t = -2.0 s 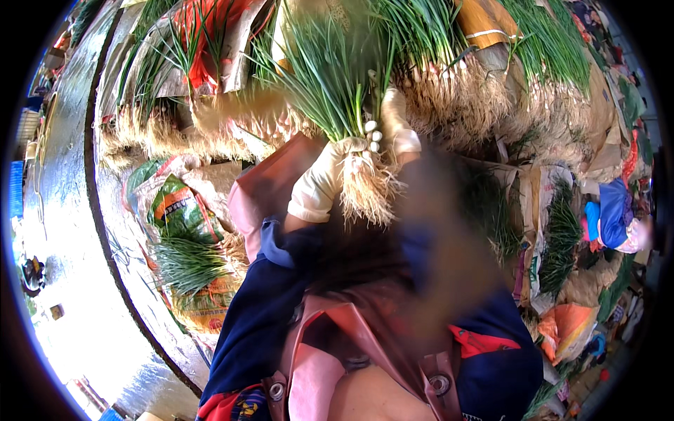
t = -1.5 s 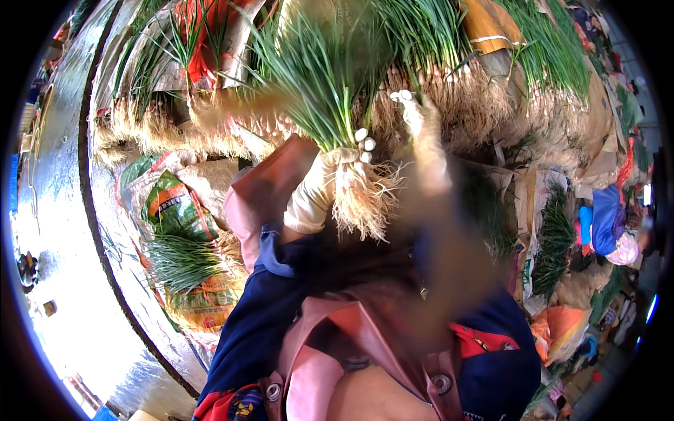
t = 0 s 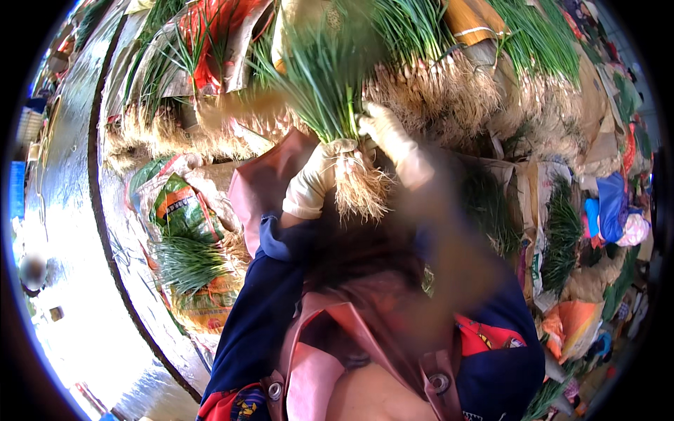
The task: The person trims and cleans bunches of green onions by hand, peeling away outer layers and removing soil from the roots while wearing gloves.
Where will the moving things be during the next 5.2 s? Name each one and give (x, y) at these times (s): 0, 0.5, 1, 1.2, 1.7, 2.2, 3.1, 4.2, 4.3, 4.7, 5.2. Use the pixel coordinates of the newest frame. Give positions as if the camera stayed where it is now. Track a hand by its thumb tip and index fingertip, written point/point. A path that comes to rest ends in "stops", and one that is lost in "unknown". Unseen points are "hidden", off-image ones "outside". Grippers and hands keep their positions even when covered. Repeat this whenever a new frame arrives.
bunch of green onions: (337, 118) (349, 106) (313, 101) (326, 106) (322, 108) (319, 109) (329, 111) (325, 113) (331, 110) (343, 105) (330, 113)
left hand: (344, 144)/(358, 138) (352, 115)/(368, 110) (327, 115)/(341, 106) (337, 119)/(355, 109) (333, 127)/(345, 113) (336, 125)/(347, 107) (342, 127)/(359, 116) (335, 134)/(352, 122) (336, 130)/(356, 116) (341, 129)/(358, 110) (343, 129)/(358, 113)
right hand: (351, 117)/(350, 112) (354, 132)/(369, 108) (371, 84)/(382, 86) (363, 125)/(373, 123) (355, 103)/(344, 106) (397, 68)/(405, 70) (373, 87)/(354, 104) (399, 120)/(398, 120) (420, 153)/(420, 148) (396, 79)/(404, 76) (406, 108)/(405, 108)

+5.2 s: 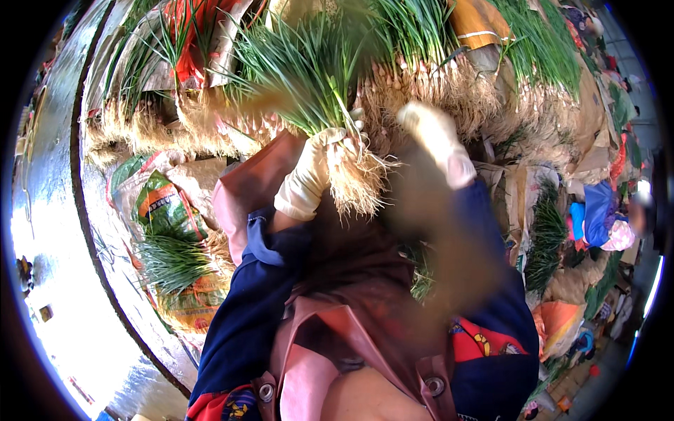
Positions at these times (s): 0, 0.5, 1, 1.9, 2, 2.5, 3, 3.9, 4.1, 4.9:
bunch of green onions: (331, 114) (331, 114) (337, 114) (326, 114) (324, 115) (337, 112) (324, 112) (326, 114) (323, 110) (314, 116)
left hand: (344, 133)/(361, 115) (346, 132)/(361, 113) (343, 134)/(364, 116) (315, 135)/(340, 126) (317, 134)/(343, 125) (329, 133)/(349, 124) (326, 125)/(354, 112) (321, 131)/(347, 119) unknown
right hand: (411, 112)/(409, 112) (385, 87)/(393, 90) (367, 124)/(366, 118) (359, 87)/(346, 103) (364, 86)/(350, 101) (382, 115)/(379, 114) (388, 61)/(394, 56) (369, 114)/(361, 113) (362, 90)/(346, 95) (393, 132)/(394, 126)

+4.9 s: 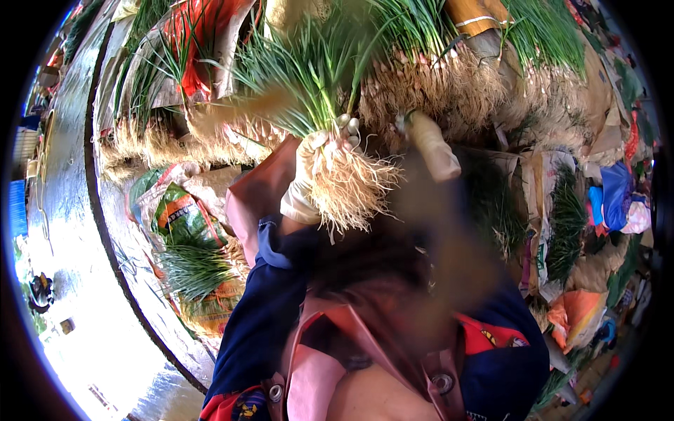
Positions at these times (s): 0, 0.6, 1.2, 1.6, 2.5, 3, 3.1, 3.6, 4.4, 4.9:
bunch of green onions: (323, 116) (329, 110) (333, 111) (331, 110) (334, 110) (331, 107) (328, 108) (325, 108) (348, 106) (336, 114)
left hand: (320, 134)/(347, 116) (321, 132)/(345, 114) (333, 128)/(359, 110) (332, 128)/(358, 109) (338, 127)/(365, 109) (331, 129)/(362, 111) (329, 131)/(360, 113) (331, 130)/(361, 112) (334, 129)/(365, 111) (341, 130)/(369, 116)
right hand: (407, 126)/(408, 120) (352, 92)/(357, 95) (381, 117)/(388, 112) (359, 94)/(352, 100) (387, 114)/(387, 113) (375, 93)/(367, 77) (367, 97)/(356, 82) (363, 100)/(353, 103) (389, 116)/(387, 118) (386, 98)/(390, 103)

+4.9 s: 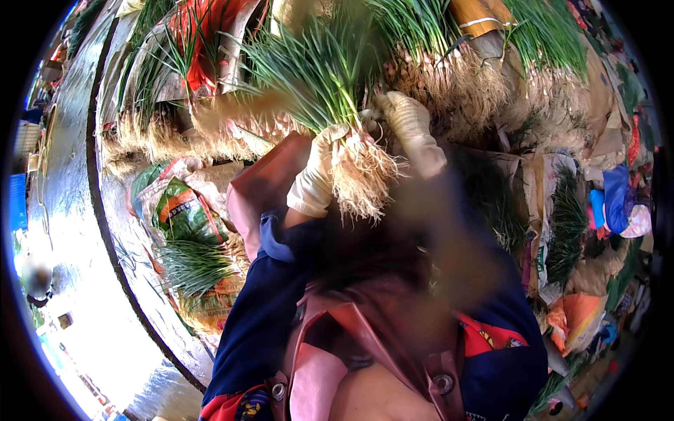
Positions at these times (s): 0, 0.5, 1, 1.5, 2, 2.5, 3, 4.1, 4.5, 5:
bunch of green onions: (337, 112) (326, 113) (325, 113) (325, 113) (337, 112) (344, 116) (342, 116) (343, 126) (335, 123) (325, 123)
left hand: (342, 127)/(369, 115) (330, 128)/(355, 109) (332, 126)/(353, 105) (334, 126)/(355, 105) (340, 129)/(365, 121) (350, 135)/(376, 123) (343, 133)/(369, 119) (343, 144)/(356, 148) (330, 140)/(344, 147) (323, 138)/(344, 123)
right hand: (385, 97)/(389, 102) (389, 142)/(399, 141) (402, 85)/(409, 90) (407, 82)/(414, 88) (380, 84)/(373, 86) (382, 99)/(398, 109) (395, 134)/(394, 133) (363, 154)/(364, 153) (378, 134)/(384, 133) (381, 155)/(387, 159)

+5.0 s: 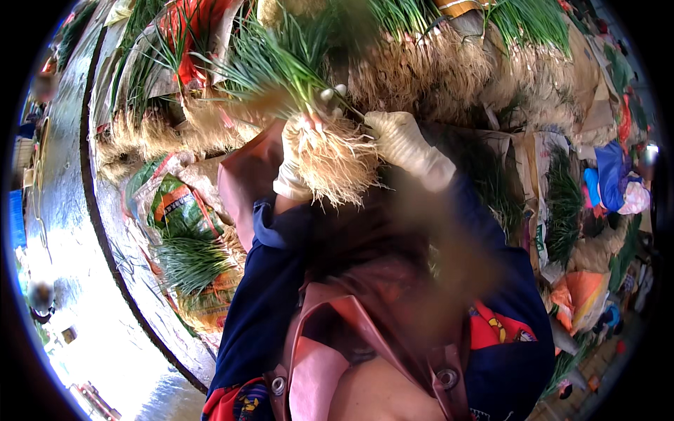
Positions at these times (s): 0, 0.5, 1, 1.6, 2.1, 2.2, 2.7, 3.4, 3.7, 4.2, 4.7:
bunch of green onions: (307, 101) (299, 95) (299, 101) (309, 107) (318, 110) (315, 113) (317, 107) (326, 110) (324, 110) (327, 110) (331, 108)
left hand: (307, 114)/(326, 100) (307, 113)/(322, 104) (300, 123)/(310, 116) (316, 121)/(336, 104) (316, 127)/(328, 129) (314, 127)/(326, 129) (322, 122)/(332, 120) (339, 124)/(356, 108) (344, 124)/(354, 115) (334, 120)/(363, 106) (337, 122)/(367, 104)
right hand: (365, 130)/(371, 133) (433, 166)/(438, 160) (355, 92)/(346, 90) (355, 96)/(357, 98) (352, 118)/(349, 113) (353, 123)/(349, 117) (378, 130)/(379, 132) (428, 145)/(429, 128) (352, 115)/(352, 89) (375, 77)/(371, 73) (356, 50)/(348, 51)

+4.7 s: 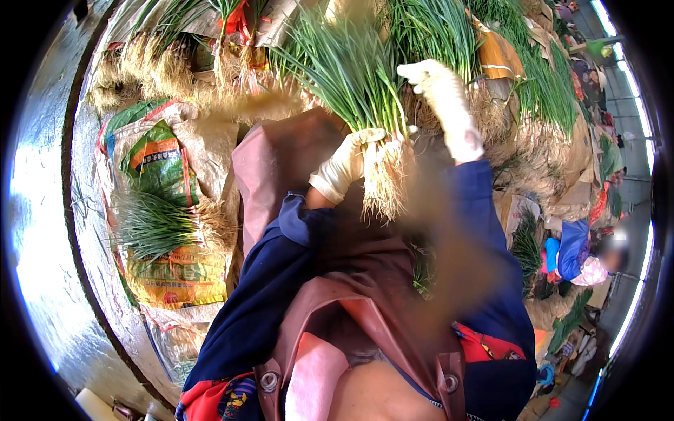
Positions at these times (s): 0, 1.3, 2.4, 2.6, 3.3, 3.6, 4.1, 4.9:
bunch of green onions: (376, 116) (368, 117) (370, 119) (371, 120) (375, 120) (376, 118) (374, 113) (388, 103)
left hand: (380, 131)/(406, 125) (378, 135)/(395, 124) (375, 138)/(391, 130) (379, 140)/(392, 135) (378, 141)/(395, 136) (384, 143)/(398, 147) (390, 144)/(398, 142) (412, 145)/(415, 147)
right hand: (420, 76)/(413, 73) (398, 70)/(398, 69) (411, 78)/(403, 68) (409, 85)/(412, 79) (451, 104)/(460, 100) (392, 46)/(397, 54) (404, 32)/(393, 31) (358, 49)/(371, 47)

